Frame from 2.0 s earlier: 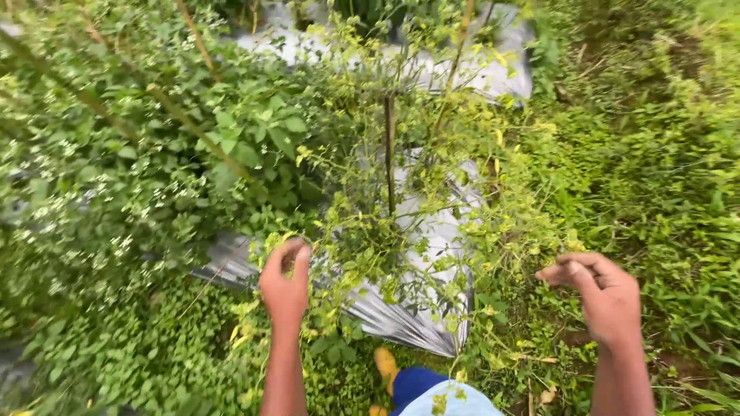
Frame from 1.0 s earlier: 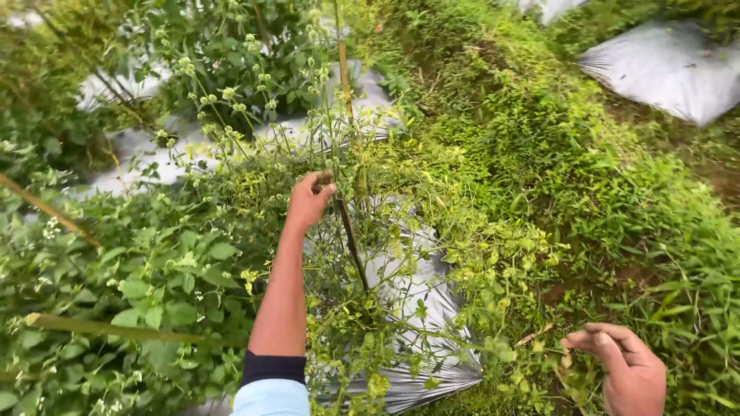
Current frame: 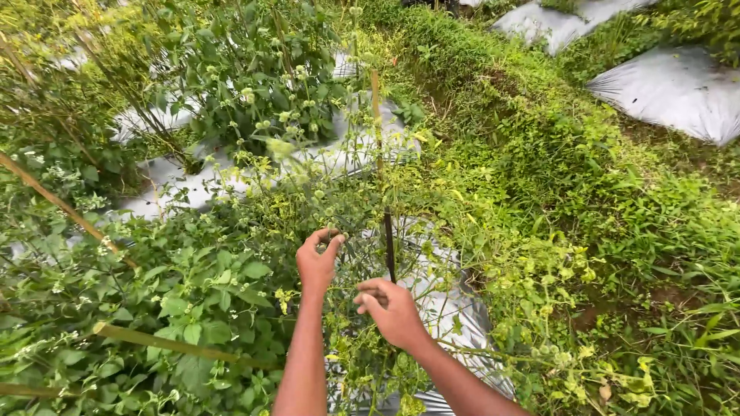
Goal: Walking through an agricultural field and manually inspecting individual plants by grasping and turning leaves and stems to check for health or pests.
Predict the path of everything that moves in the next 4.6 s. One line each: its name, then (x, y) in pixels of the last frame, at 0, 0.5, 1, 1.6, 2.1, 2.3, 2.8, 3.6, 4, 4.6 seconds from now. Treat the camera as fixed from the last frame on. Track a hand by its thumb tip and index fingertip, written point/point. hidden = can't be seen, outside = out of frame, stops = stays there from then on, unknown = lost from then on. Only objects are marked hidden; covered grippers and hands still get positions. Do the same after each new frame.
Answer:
green plant sprig with round flower heads: (301, 185) (307, 166) (308, 175) (304, 184) (290, 184) (291, 185) (310, 180) (298, 185) (316, 175) (351, 182)
left hand: (341, 236)/(336, 230) (337, 234)/(331, 232) (336, 240)/(330, 239) (334, 243)/(326, 239) (332, 245)/(328, 242) (332, 247)/(329, 244) (336, 244)/(335, 242) (335, 245)/(333, 241) (338, 250)/(336, 245) (348, 255)/(347, 255)
right hand: (365, 296)/(357, 289) (344, 254)/(352, 238) (343, 245)/(341, 231) (342, 242)/(341, 236) (338, 247)/(340, 238) (341, 248)/(342, 242) (346, 245)/(344, 243) (339, 239)/(341, 228) (338, 234)/(335, 235) (347, 230)/(346, 230)

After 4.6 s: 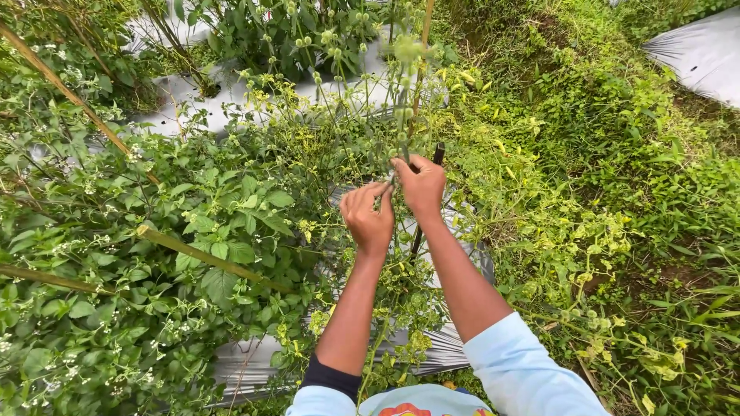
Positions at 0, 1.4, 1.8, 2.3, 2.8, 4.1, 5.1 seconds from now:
green plant sprig with round flower heads: (404, 110) (406, 98) (418, 97) (405, 98) (398, 97) (381, 94) (383, 89)
left hand: (390, 187)/(389, 187) (390, 163)/(392, 158) (379, 158)/(388, 160) (396, 166)/(395, 157) (389, 162)/(394, 162) (392, 161)/(391, 157) (395, 158)/(395, 156)

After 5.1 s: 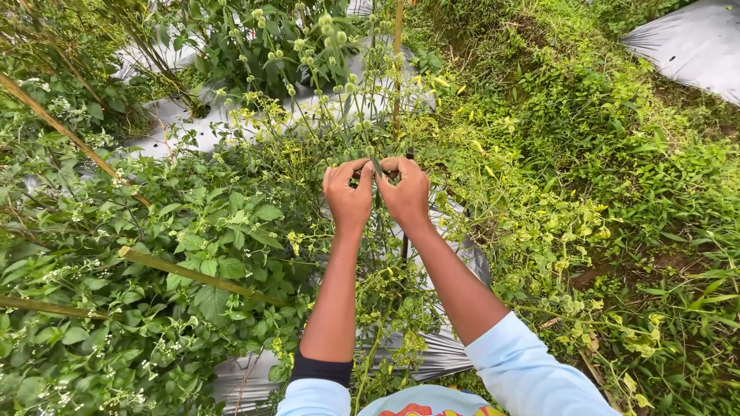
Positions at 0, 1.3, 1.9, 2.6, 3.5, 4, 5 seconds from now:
green plant sprig with round flower heads: (353, 98) (337, 96) (377, 115) (402, 102) (409, 96) (421, 96) (428, 98)
right hand: (375, 168)/(379, 166) (392, 181)/(393, 178) (378, 160)/(386, 154) (393, 151)/(386, 151) (388, 157)/(380, 159) (390, 155)/(383, 158) (395, 158)/(387, 161)

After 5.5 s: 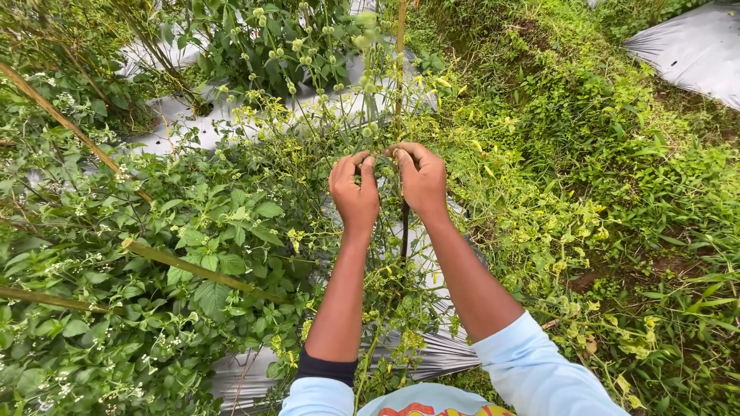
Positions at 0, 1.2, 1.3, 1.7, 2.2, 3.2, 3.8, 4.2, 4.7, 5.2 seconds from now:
green plant sprig with round flower heads: (370, 95) (385, 115) (387, 114) (393, 109) (393, 117) (371, 119) (424, 107) (428, 103) (394, 111) (345, 109)
left hand: (368, 156)/(370, 155) (380, 156)/(374, 144) (380, 155)/(375, 150) (377, 151)/(373, 154) (378, 151)/(376, 151) (375, 150)/(369, 146) (366, 152)/(369, 147) (325, 156)/(325, 151) (381, 136)/(361, 116) (360, 120)/(353, 116)
right hand: (401, 149)/(390, 147) (381, 146)/(379, 140) (381, 147)/(380, 140) (385, 145)/(386, 142) (384, 147)/(388, 145) (380, 145)/(373, 131) (395, 136)/(387, 136) (400, 132)/(394, 131) (380, 141)/(379, 142) (387, 153)/(377, 140)

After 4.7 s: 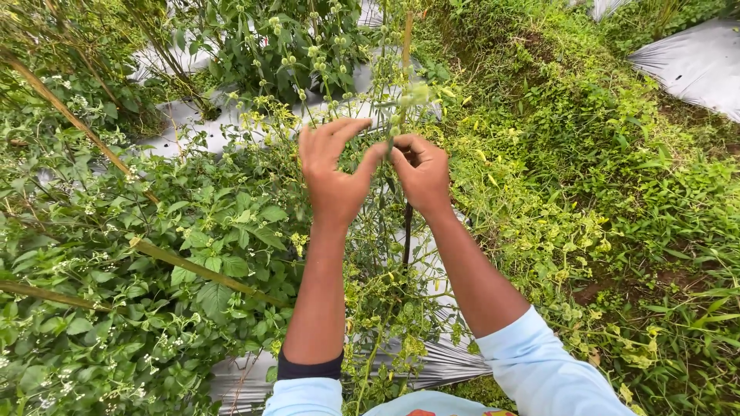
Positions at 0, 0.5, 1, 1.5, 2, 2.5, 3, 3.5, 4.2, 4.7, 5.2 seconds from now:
green plant sprig with round flower heads: (400, 119) (352, 116) (301, 138) (334, 168) (389, 184) (419, 215) (485, 223) (550, 240) (600, 268) (694, 294) outside
left hand: (386, 142)/(367, 123) (367, 127)/(360, 123) (305, 141)/(305, 137) (351, 181)/(354, 180) (397, 203)/(396, 194) (401, 223)/(408, 218) (440, 231)/(439, 217) (548, 263)/(546, 254) (627, 301)/(621, 302) (645, 314)/(649, 312) (570, 291)/(573, 290)
right hand: (385, 148)/(384, 148) (392, 159)/(383, 146) (371, 182)/(368, 172) (398, 197)/(397, 177) (408, 223)/(404, 222) (416, 244)/(411, 242) (474, 259)/(464, 259) (541, 287)/(529, 287) (613, 322)/(601, 312) (664, 336)/(647, 321) (678, 335)/(673, 327)

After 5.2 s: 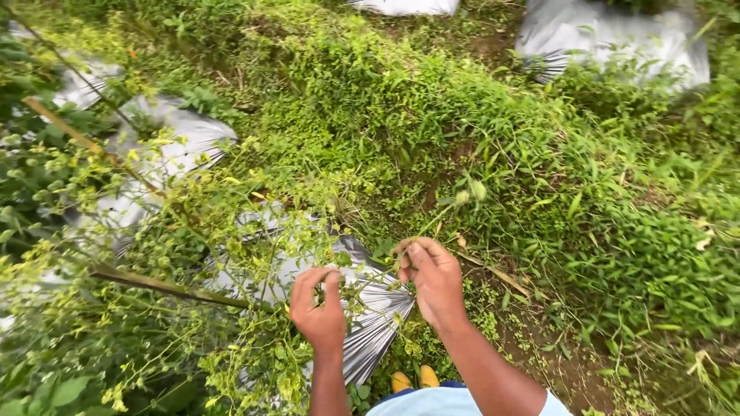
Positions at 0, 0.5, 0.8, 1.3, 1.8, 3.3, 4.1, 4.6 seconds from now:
green plant sprig with round flower heads: (439, 216) (406, 219) (393, 233) (481, 152) (510, 129) (396, 61) (344, 54) (320, 88)
left hand: (332, 274)/(332, 272) (368, 277)/(356, 256) (409, 253)/(413, 249) (482, 175)/(477, 171) (516, 150)/(508, 147) (404, 73)/(403, 73) (352, 47)/(351, 50) (330, 91)/(328, 89)
right hand: (411, 251)/(402, 249) (413, 265)/(399, 261) (412, 266)/(414, 281) (490, 170)/(482, 164) (511, 143)/(507, 143) (405, 60)/(403, 61) (351, 51)/(349, 54) (325, 87)/(323, 89)

